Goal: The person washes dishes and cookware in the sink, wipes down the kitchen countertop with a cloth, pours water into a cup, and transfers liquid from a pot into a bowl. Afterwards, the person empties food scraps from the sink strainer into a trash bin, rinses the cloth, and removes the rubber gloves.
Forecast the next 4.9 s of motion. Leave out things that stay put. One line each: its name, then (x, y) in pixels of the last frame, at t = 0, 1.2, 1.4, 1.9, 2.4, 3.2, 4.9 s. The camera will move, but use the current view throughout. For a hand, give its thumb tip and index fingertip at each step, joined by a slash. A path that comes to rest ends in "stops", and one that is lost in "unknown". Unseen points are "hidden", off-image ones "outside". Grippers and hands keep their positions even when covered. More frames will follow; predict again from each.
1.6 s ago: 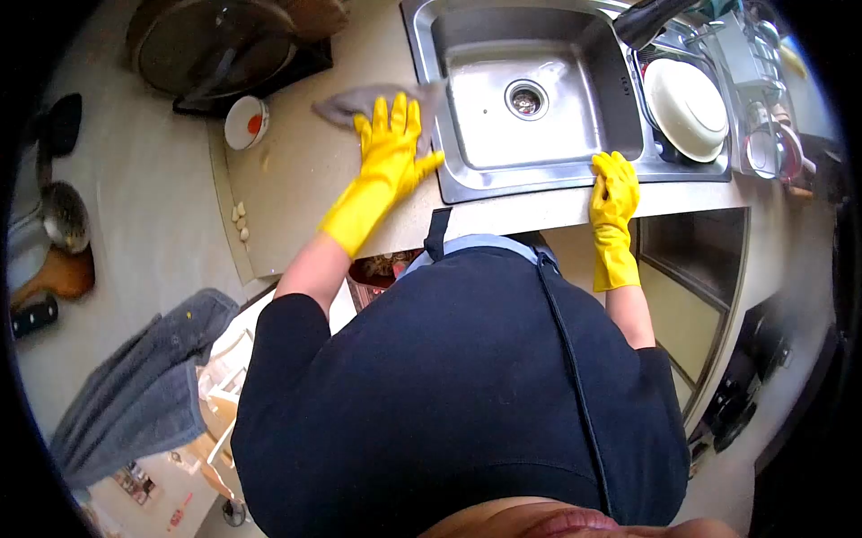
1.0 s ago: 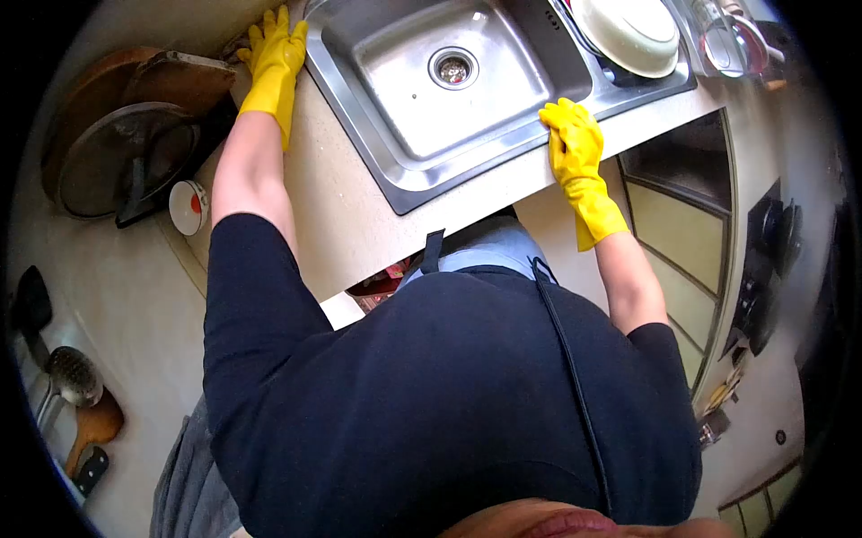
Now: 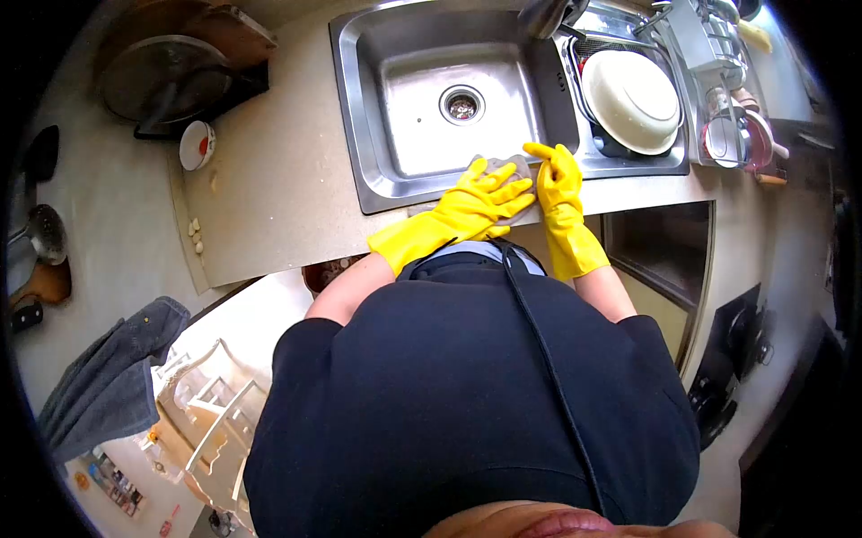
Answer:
grey cleaning cloth: (506, 183) (287, 173) (287, 174) (289, 182) (280, 205) hidden hidden
metal sink strainer: (462, 105) (462, 105) (461, 100) (467, 108) (433, 111) (347, 286) hidden
left hand: (501, 228)/(526, 196) (318, 192)/(286, 183) (318, 193)/(285, 184) (321, 201)/(287, 192) (289, 233)/(269, 213) (242, 249)/(228, 235) unknown
right hand: (547, 159)/(535, 149) (444, 134)/(432, 116) (467, 121)/(459, 112) (468, 135)/(466, 127) (449, 123)/(445, 115) (362, 285)/(354, 282) unknown

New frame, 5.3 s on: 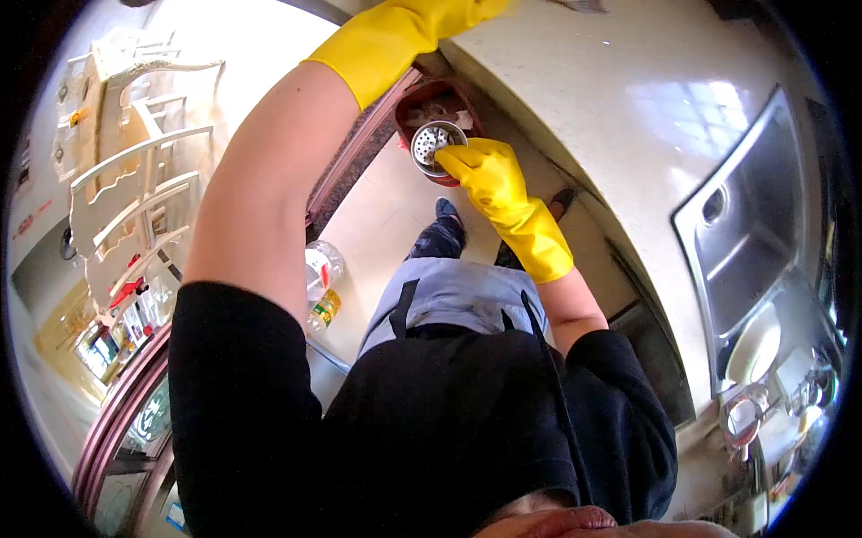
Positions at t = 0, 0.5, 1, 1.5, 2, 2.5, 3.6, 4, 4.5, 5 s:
grey cleaning cloth: (576, 5) outside outside (626, 40) (764, 190) (784, 283) (766, 254) (780, 271) (788, 269) (781, 274)
metal sink strainer: (438, 148) (721, 201) (702, 190) stops
left hand: outside outside (541, 36)/outside (628, 101)/(622, 52) (761, 221)/(753, 190) (811, 269)/(797, 249) (770, 235)/(752, 257) (794, 230)/(786, 264) (786, 287)/(781, 281) (768, 289)/(771, 282)
right hand: (452, 172)/(441, 159) (725, 217)/(728, 208) (765, 269)/(781, 262) (791, 278)/(792, 270) (738, 222)/(735, 210) (796, 275)/(790, 251) (789, 276)/(788, 264) (784, 295)/(784, 284) (791, 279)/(799, 269) (794, 264)/(788, 258)

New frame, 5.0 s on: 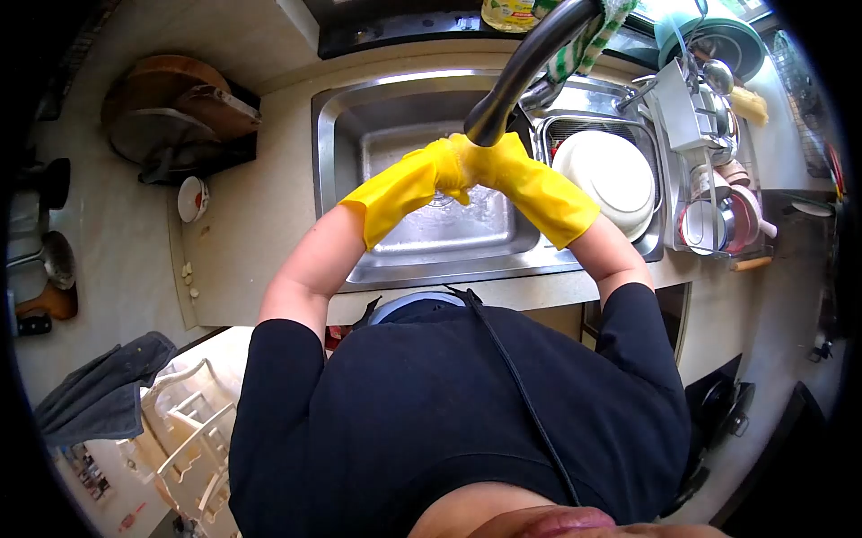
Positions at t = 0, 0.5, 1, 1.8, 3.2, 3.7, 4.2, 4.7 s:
grey cleaning cloth: (465, 168) (461, 170) (453, 190) (392, 206) (259, 341) (246, 348) (247, 300) (263, 201)
left hand: (470, 198)/(475, 184) (462, 174)/(457, 165) (451, 189)/(444, 181) (368, 198)/(397, 190) (239, 318)/(237, 309) (193, 309)/(185, 296) (274, 309)/(239, 291) (290, 176)/(263, 155)
right hand: (449, 150)/(454, 150) (447, 170)/(453, 164) (442, 204)/(445, 209) (438, 164)/(426, 169) (299, 293)/(292, 278) (246, 297)/(259, 286) (280, 303)/(260, 286) (301, 150)/(289, 131)

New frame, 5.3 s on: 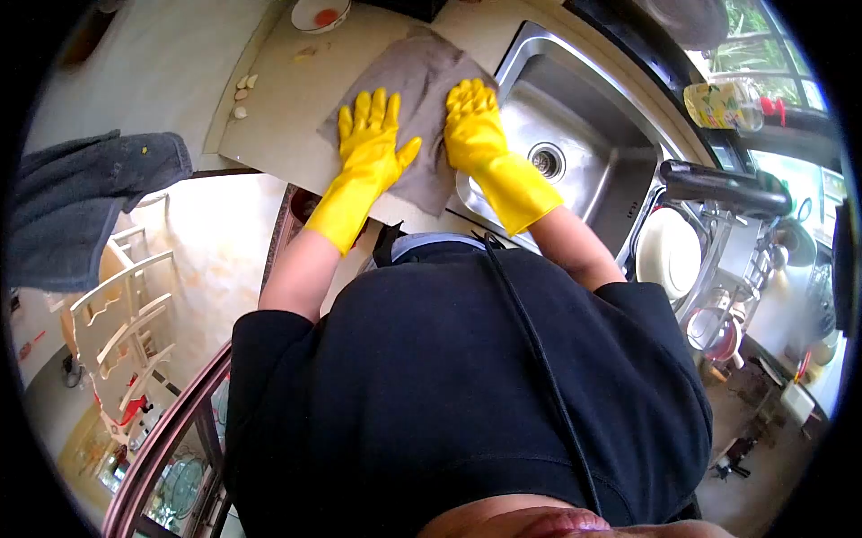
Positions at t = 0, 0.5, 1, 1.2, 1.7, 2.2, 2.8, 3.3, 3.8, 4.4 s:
grey cleaning cloth: (409, 118) (426, 154) (445, 147) (499, 190) (566, 250) (418, 130) (365, 178) stops
left hand: (416, 140)/(397, 96) (417, 200)/(396, 156) (447, 212)/(476, 179) (504, 229)/(533, 213) (553, 254)/(591, 244) (400, 160)/(409, 117) (458, 190)/(479, 194) (488, 242)/(517, 238) (414, 127)/(457, 151) (487, 177)/(476, 180)
right hand: (456, 128)/(457, 88) (463, 182)/(458, 152) (572, 185)/(564, 177) (574, 210)/(570, 200) (625, 272)/(621, 259) (585, 238)/(579, 224) (520, 201)/(490, 192) (573, 179)/(564, 167) (553, 220)/(564, 208) (463, 262)/(468, 238)

